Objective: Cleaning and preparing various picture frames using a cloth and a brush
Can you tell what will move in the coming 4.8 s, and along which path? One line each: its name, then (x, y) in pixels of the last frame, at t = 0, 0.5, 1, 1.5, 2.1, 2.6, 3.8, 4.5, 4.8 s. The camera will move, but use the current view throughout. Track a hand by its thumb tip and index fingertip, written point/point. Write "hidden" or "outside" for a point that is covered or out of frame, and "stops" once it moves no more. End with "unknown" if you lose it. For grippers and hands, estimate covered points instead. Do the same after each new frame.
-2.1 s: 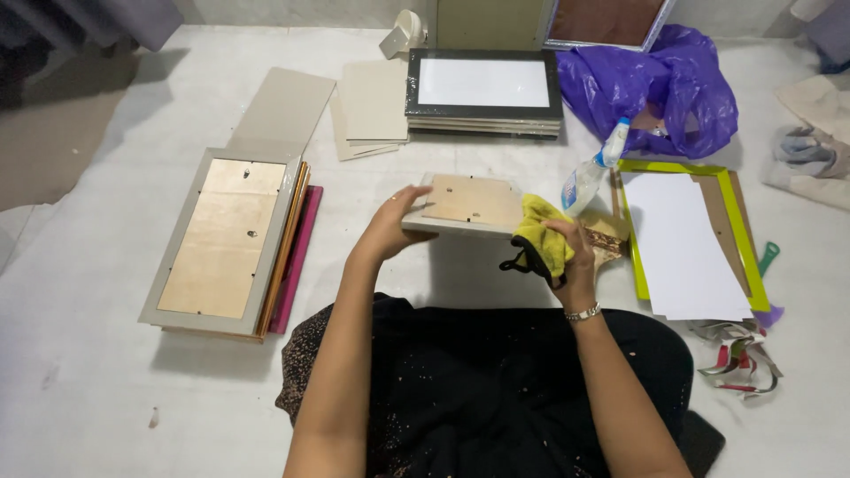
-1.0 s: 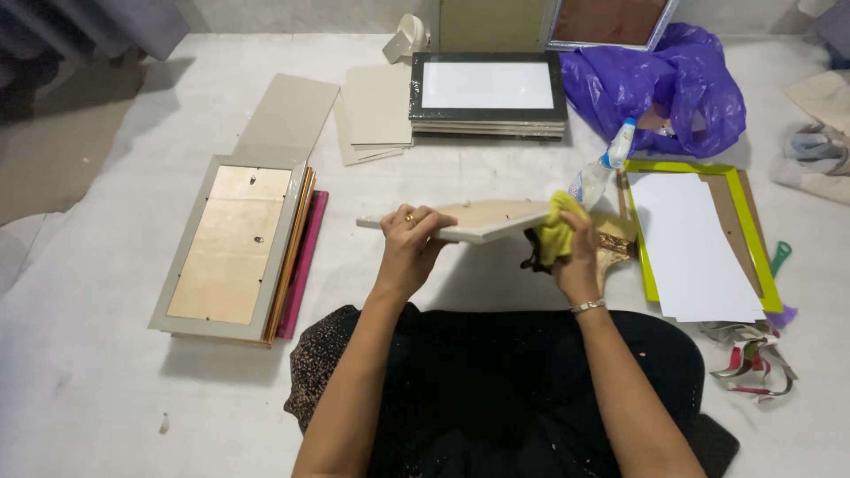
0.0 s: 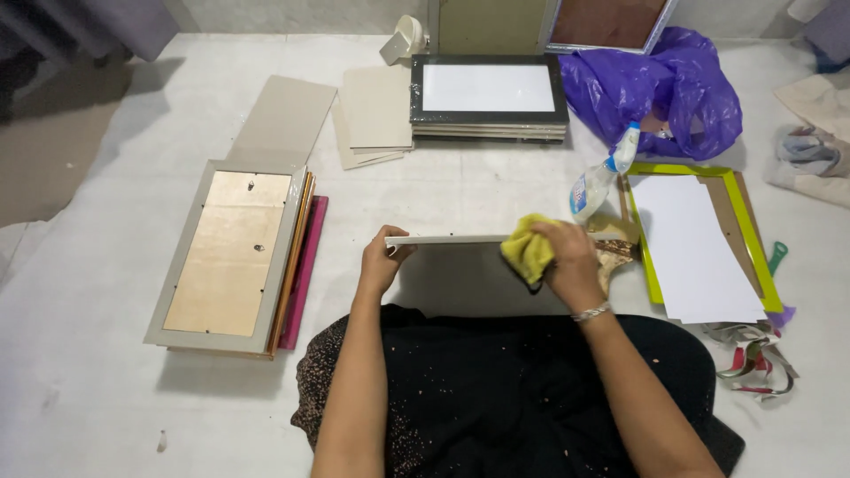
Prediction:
gray picture frame with wooden back: (497, 239) (505, 242) (500, 244) (507, 246) (507, 242) (497, 241) (503, 241) (501, 231) (518, 204)
yellow cloth with black trim: (530, 248) (418, 243) (542, 234) (471, 247) (426, 246) (562, 233) (611, 237) (591, 234) (610, 239)
left hand: (416, 250)/(407, 238) (415, 250)/(409, 239) (423, 253)/(410, 242) (420, 254)/(406, 244) (416, 253)/(403, 244) (418, 246)/(405, 243) (528, 256)/(529, 213) (537, 249)/(532, 239) (497, 221)/(498, 212)
right hand: (537, 252)/(533, 225) (422, 264)/(404, 230) (536, 251)/(538, 220) (478, 258)/(458, 237) (422, 259)/(407, 237) (563, 235)/(555, 216) (612, 233)/(608, 231) (595, 239)/(588, 242) (621, 239)/(617, 235)

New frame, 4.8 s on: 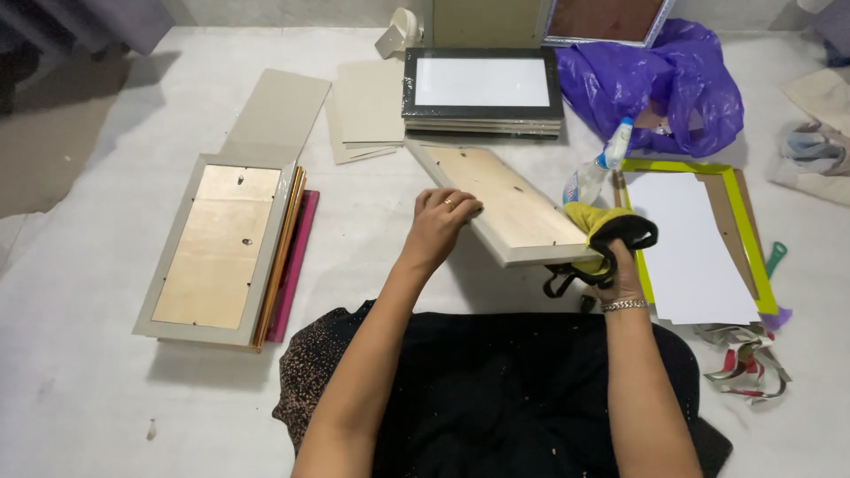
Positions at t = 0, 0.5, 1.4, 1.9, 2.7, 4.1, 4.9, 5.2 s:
gray picture frame with wooden back: (502, 200) (484, 210) (475, 199) (488, 196) (479, 200) (471, 211) (500, 256) (503, 240)
yellow cloth with black trim: (598, 236) (576, 238) (501, 235) (454, 239) (538, 236) (534, 265) (579, 270) (574, 270)
left hand: (478, 217)/(478, 208) (429, 245)/(455, 234) (421, 222)/(448, 216) (429, 229)/(449, 219) (423, 226)/(450, 217) (505, 260)/(504, 240) (495, 293)/(500, 291) (449, 266)/(455, 261)
right hand: (607, 236)/(605, 232) (570, 234)/(567, 243) (507, 245)/(495, 222) (456, 251)/(441, 228) (515, 248)/(534, 219) (539, 267)/(538, 245) (574, 240)/(565, 245) (579, 240)/(569, 247)

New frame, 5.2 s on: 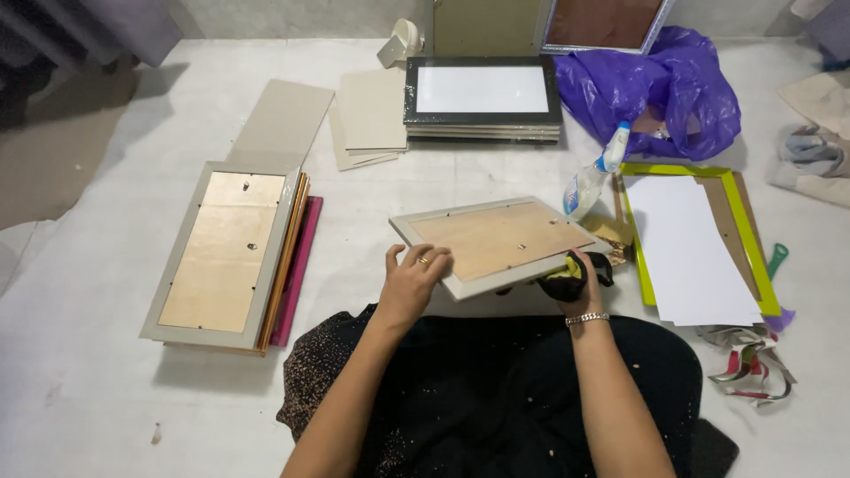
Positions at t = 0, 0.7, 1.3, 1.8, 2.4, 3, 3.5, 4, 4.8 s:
yellow cloth with black trim: (571, 272) (549, 273) (487, 249) (509, 246) (551, 248) (424, 263) (509, 257) (464, 267) (415, 265)
left hand: (445, 267)/(451, 262) (423, 268)/(435, 250) (426, 263)/(429, 244) (428, 262)/(430, 243) (421, 262)/(424, 243) stops
right hand: (576, 242)/(566, 250) (553, 243)/(551, 257) (461, 272)/(482, 237) (483, 271)/(503, 239) (556, 260)/(552, 231) (430, 278)/(414, 254) (509, 270)/(502, 239) (467, 288)/(468, 258) (419, 275)/(403, 254)

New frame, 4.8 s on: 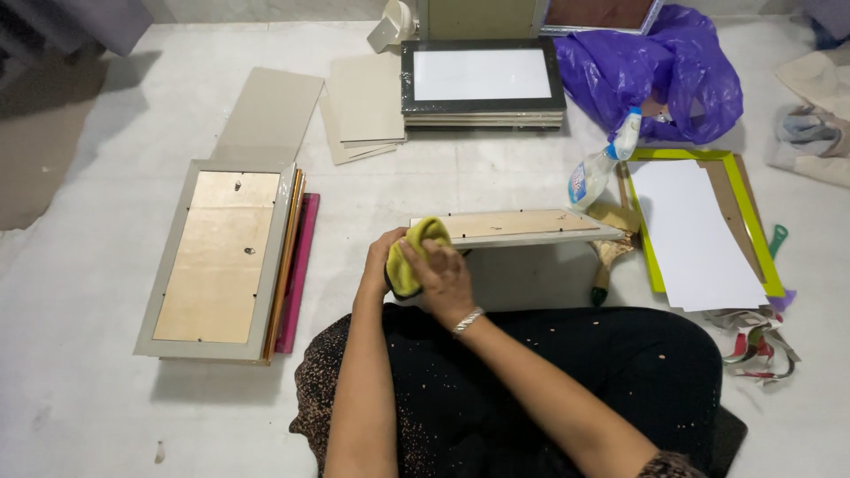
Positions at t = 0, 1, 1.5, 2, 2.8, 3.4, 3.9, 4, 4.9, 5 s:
gray picture frame with wooden back: (510, 226) (498, 228) (488, 222) (502, 217) (499, 207) (501, 193) (502, 199) (506, 202) (485, 242) (492, 240)
yellow cloth with black trim: (414, 255) (589, 248) (597, 251) (585, 269) (577, 256) (498, 256) (589, 241) (593, 243) (608, 225) (612, 224)
left hand: (415, 251)/(416, 234) (507, 270)/(519, 234) (529, 228)/(527, 227) (506, 235)/(512, 232) (487, 249)/(494, 234) (463, 240)/(484, 221) (495, 235)/(501, 229) (506, 243)/(509, 233) (394, 240)/(378, 251) (400, 240)/(388, 250)
right hand: (419, 264)/(402, 244) (593, 240)/(606, 217) (622, 232)/(609, 236) (601, 222)/(582, 229) (616, 225)/(598, 222) (487, 266)/(493, 236) (614, 209)/(601, 212) (588, 219)/(584, 225) (586, 218)/(575, 221) (590, 214)/(580, 219)

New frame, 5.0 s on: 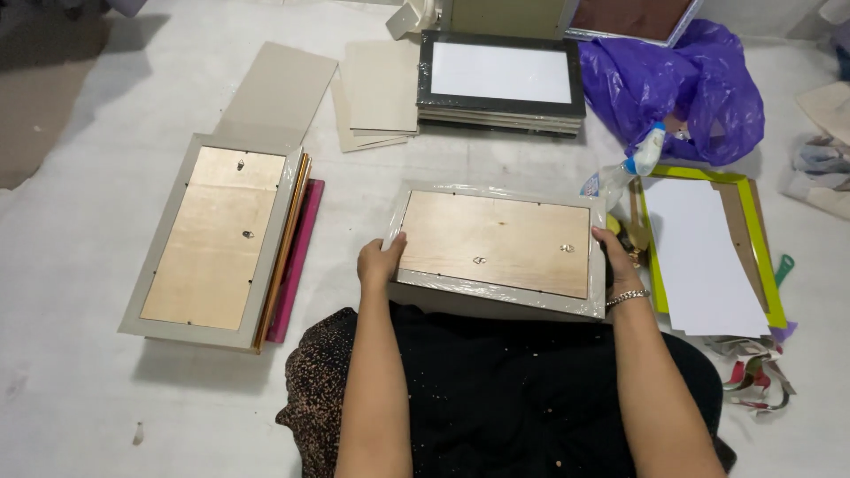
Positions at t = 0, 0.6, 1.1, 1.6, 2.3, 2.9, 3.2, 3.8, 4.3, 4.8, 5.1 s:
gray picture frame with wooden back: (497, 246) (481, 247) stops
yellow cloth with black trim: (620, 242) (573, 236) (613, 238) (511, 235) (578, 221) (511, 226) (431, 226) (517, 230) (468, 257) (412, 232) (407, 207)
left hand: (403, 237)/(389, 246) (400, 242)/(385, 251) (399, 247)/(386, 257) (412, 248)/(380, 260) (401, 239)/(381, 258) (399, 234)/(386, 258) (388, 235)/(382, 259) (383, 231)/(383, 256) stops
right hand: (600, 230)/(589, 232) (564, 249)/(577, 233) (612, 221)/(653, 222) (482, 237)/(497, 226) (586, 233)/(583, 205) (491, 246)/(515, 220) (426, 250)/(427, 223) (511, 250)/(521, 225) (486, 272)/(468, 251) (423, 248)/(409, 229) (419, 222)/(406, 201)

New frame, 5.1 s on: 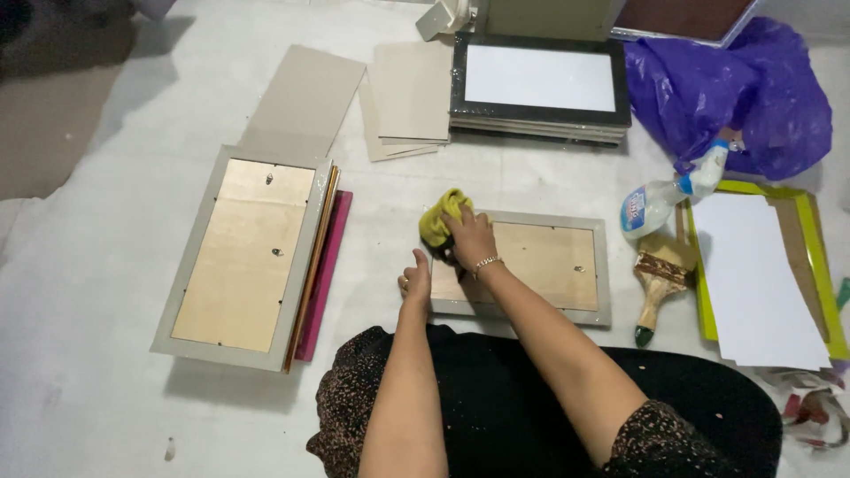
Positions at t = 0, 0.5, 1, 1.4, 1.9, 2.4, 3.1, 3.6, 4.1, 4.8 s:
gray picture frame with wooden back: (515, 264) (516, 264) (512, 266) (517, 265) (515, 266) (515, 265) (515, 265) (517, 262) (525, 264) (535, 259)
yellow cloth with black trim: (445, 222) (486, 237) (558, 224) (548, 256) (532, 277) (553, 280) (576, 297) (660, 297) (690, 316) (690, 316)
left hand: (417, 248)/(414, 272) (418, 248)/(414, 271) (413, 250)/(414, 272) (419, 245)/(418, 270) (420, 247)/(417, 270) (418, 247)/(418, 269) (421, 247)/(417, 270) (434, 249)/(419, 269) (453, 266)/(430, 269) (477, 277)/(451, 271)
right hand: (456, 238)/(444, 215) (485, 258)/(490, 232) (563, 242)/(571, 216) (532, 276)/(536, 245) (546, 299)/(532, 271) (567, 292)/(553, 267) (592, 309)/(573, 293) (664, 312)/(652, 297) (586, 311)/(583, 309) (585, 290)/(583, 294)

